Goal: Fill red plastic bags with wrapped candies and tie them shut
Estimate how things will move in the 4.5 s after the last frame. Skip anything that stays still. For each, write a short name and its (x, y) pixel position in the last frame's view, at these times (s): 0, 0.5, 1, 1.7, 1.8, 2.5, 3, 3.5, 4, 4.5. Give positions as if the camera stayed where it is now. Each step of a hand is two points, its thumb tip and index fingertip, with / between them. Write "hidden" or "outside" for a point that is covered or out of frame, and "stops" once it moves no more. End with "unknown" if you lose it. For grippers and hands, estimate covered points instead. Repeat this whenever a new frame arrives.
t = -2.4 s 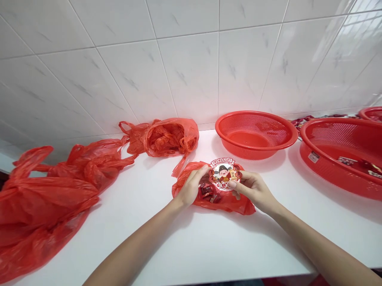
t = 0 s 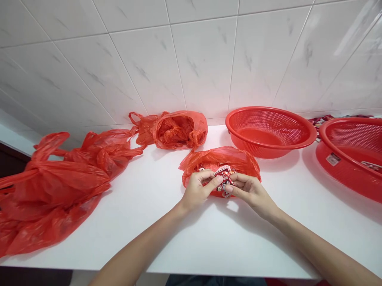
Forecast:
red plastic bag with candies: (221, 169) (221, 169) (221, 169) (221, 169) (221, 169) (221, 169) (221, 169) (218, 176) (219, 180) (219, 227)
small red and black wrapped candy: (224, 179) (224, 177) (225, 174) (227, 185) (230, 183) (232, 183) (220, 178) hidden hidden hidden
left hand: (225, 176)/(219, 189) (227, 181)/(227, 188) (229, 183)/(227, 192) (227, 188)/(219, 196) (229, 190)/(223, 197) (234, 193)/(225, 203) (215, 179)/(218, 169) (194, 175)/(200, 162) (185, 167)/(190, 165) (170, 116)/(175, 112)
right hand: (226, 187)/(223, 187) (225, 187)/(228, 196) (226, 185)/(230, 198) (229, 182)/(236, 194) (231, 179)/(238, 193) (234, 176)/(238, 189) (231, 172)/(225, 171) (242, 172)/(238, 169) (249, 179)/(245, 175) (281, 121)/(278, 120)

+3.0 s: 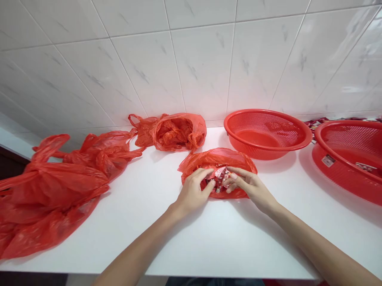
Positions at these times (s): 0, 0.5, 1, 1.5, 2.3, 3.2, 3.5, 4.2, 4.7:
red plastic bag with candies: (218, 172) (216, 177) (217, 181) (216, 226) hidden hidden hidden hidden (235, 218)
left hand: (213, 180)/(216, 171) (193, 176)/(199, 164) (184, 169)/(189, 166) (171, 119)/(175, 115) (216, 153)/(210, 122) (230, 138)/(221, 116) (218, 179)/(238, 159) (227, 129)/(228, 116) (222, 174)/(233, 176)
right hand: (229, 173)/(223, 172) (240, 173)/(237, 171) (247, 180)/(244, 176) (275, 125)/(272, 123) (288, 208)/(259, 140) (218, 182)/(209, 178) (247, 148)/(235, 159) (217, 150)/(232, 174) (221, 147)/(217, 152)

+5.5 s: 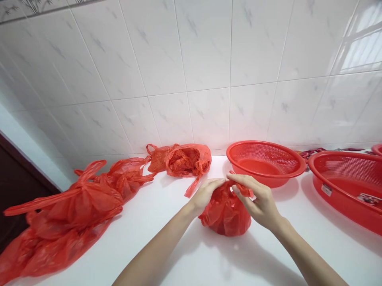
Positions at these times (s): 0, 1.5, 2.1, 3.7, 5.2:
red plastic bag with candies: (226, 211) (204, 198) (214, 212) hidden (98, 206)
left hand: (229, 178)/(234, 186) (189, 167)/(183, 174) (221, 205)/(216, 184) unknown
right hand: (235, 187)/(225, 175) (228, 193)/(224, 206) (227, 190)/(218, 205) (267, 217)/(263, 223) (256, 226)/(258, 236)

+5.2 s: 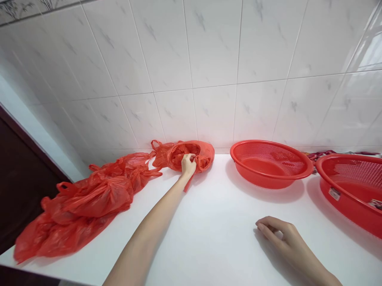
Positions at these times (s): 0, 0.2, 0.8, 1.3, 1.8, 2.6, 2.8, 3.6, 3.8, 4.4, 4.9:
crumpled red plastic bag: hidden (181, 158) (180, 157) (224, 192) (221, 184) (231, 209) (232, 210) (226, 207) (220, 207) (218, 212) (218, 206)
left hand: (193, 159)/(196, 156) (190, 163)/(189, 155) (181, 156)/(183, 159) (219, 185)/(222, 181) (190, 175)/(191, 174) (242, 258)/(249, 253) (235, 225)/(235, 229) (218, 214)/(212, 199) (217, 218)/(213, 212) (217, 227)/(212, 224) (209, 210)/(202, 212)
right hand: (258, 225)/(259, 235) (258, 225)/(260, 236) (257, 225)/(255, 230) (233, 195)/(232, 202) (252, 188)/(252, 194) (231, 224)/(222, 222) (242, 217)/(241, 228) (242, 208)/(238, 212) (234, 212)/(233, 220) (228, 208)/(226, 207) (234, 199)/(230, 196)

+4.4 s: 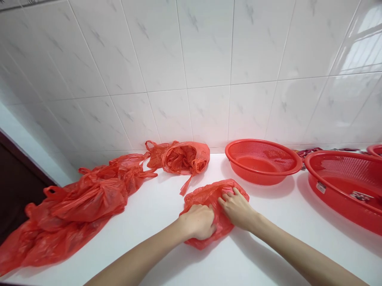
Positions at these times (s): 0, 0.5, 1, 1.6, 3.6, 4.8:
crumpled red plastic bag: (214, 211) (213, 205) (214, 210) (216, 209) (228, 209) (228, 209)
small red plastic colander: (263, 161) (263, 161) (263, 161) (263, 161) (277, 158) (262, 169)
left hand: (213, 225)/(208, 223) (205, 209)/(198, 212) (196, 218)/(189, 222) (200, 215)/(193, 223) (257, 147)/(252, 149) (230, 164)/(226, 164)
right hand: (224, 206)/(222, 205) (230, 197)/(226, 194) (245, 213)/(234, 207) (241, 219)/(236, 208) unknown

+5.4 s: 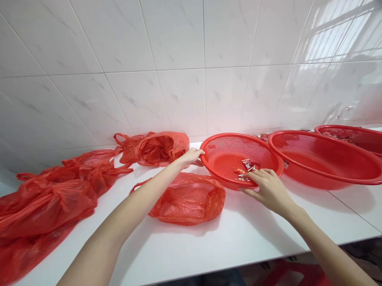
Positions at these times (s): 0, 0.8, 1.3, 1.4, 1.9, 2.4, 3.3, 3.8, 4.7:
crumpled red plastic bag: (188, 199) (185, 204) (183, 206) (181, 205) (182, 207) (191, 218) (210, 202) (201, 199) (208, 187)
small red plastic colander: (241, 161) (243, 158) (238, 156) (238, 156) (230, 159) (229, 157) (228, 121) (228, 128) (224, 126)
handful of wrapped candies: (247, 169) (242, 171) (237, 170) (238, 170) (234, 169) (233, 170) (223, 154) (220, 157) (219, 161)
right hand: (242, 183)/(242, 180) (244, 187)/(241, 191) (234, 185)/(228, 186) (232, 183)/(228, 184) (241, 170)/(243, 169) (249, 171)/(250, 171) (244, 165)/(246, 168) (238, 169)/(238, 171) (244, 164)/(244, 167)

